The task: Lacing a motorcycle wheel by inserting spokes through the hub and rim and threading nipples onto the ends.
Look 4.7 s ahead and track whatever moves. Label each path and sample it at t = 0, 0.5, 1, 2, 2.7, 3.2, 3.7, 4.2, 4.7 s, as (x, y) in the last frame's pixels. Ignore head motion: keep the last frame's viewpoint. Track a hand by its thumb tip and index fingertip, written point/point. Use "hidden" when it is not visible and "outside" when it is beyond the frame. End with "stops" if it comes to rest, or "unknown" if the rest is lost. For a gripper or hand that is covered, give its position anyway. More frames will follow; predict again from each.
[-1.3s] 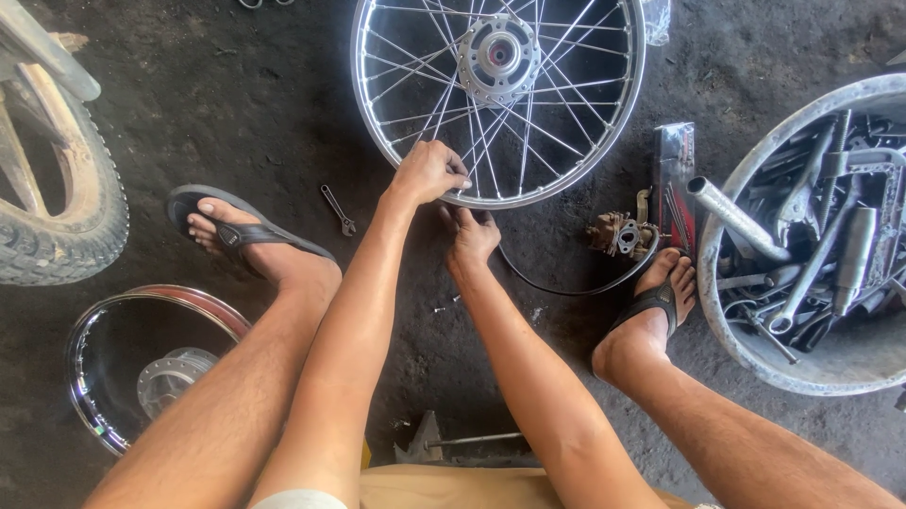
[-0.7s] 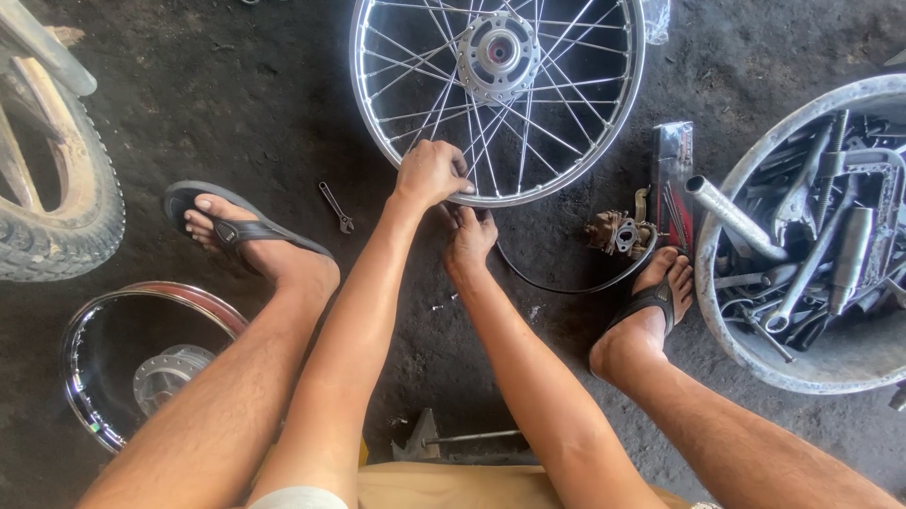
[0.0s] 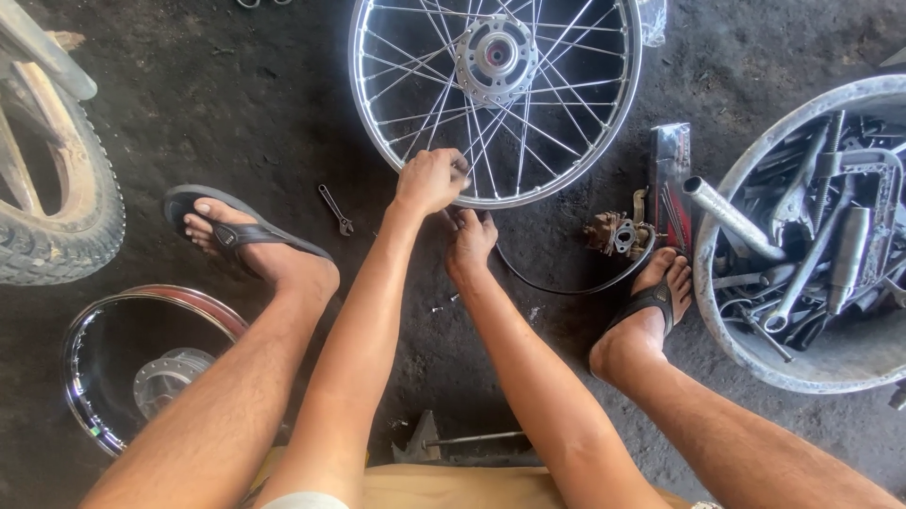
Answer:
small silver spoke nipple: (454, 297) (454, 297) (454, 297) (454, 297) (472, 278) hidden hidden hidden hidden
left hand: (463, 181)/(466, 173) (473, 177)/(464, 168) (457, 180)/(463, 175) (482, 142)/(485, 130) (504, 174)/(497, 163) (504, 183)/(492, 178) (502, 177)/(492, 173) (502, 179)/(489, 160) (498, 179)/(489, 158)
right hand: (459, 209)/(467, 202) (460, 210)/(467, 200) (549, 180)/(550, 193) (513, 192)/(509, 202) (452, 303)/(452, 301) (509, 209)/(516, 209) (499, 205)/(511, 207) (498, 205)/(506, 207) (498, 205)/(502, 208)

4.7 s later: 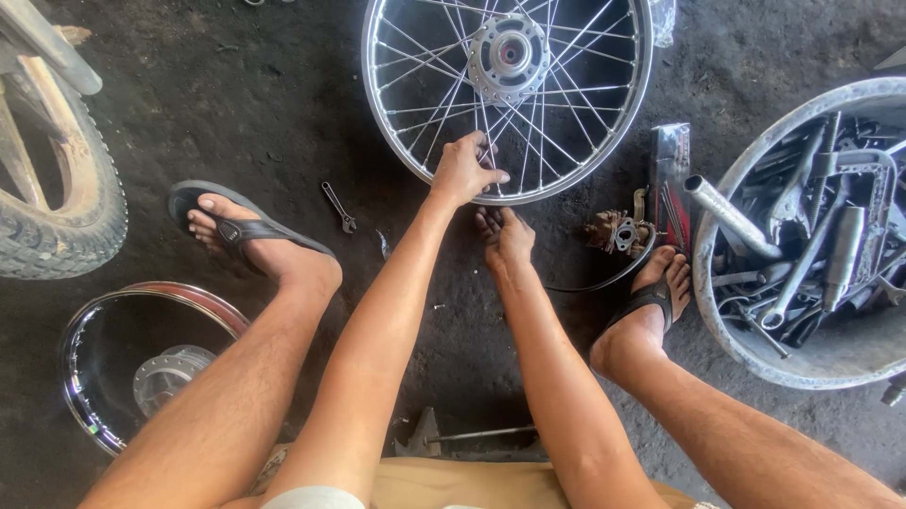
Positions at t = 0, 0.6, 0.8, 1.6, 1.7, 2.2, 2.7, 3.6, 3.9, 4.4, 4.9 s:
left hand: (501, 177)/(492, 156) (503, 179)/(493, 160) (502, 180)/(493, 162) (505, 180)/(491, 175) (505, 183)/(493, 179) (507, 184)/(487, 185) (472, 171)/(471, 151) (467, 172)/(470, 170) (467, 172)/(470, 170) (465, 178)/(470, 174) (468, 182)/(468, 172)
right hand: (500, 203)/(503, 206) (505, 202)/(501, 208) (501, 205)/(502, 208) (501, 205)/(501, 209) (504, 204)/(499, 209) (464, 229)/(465, 243) (442, 309)/(438, 309) (457, 200)/(464, 202) (455, 196)/(465, 198) (466, 194)/(477, 197) (467, 205)/(479, 205)

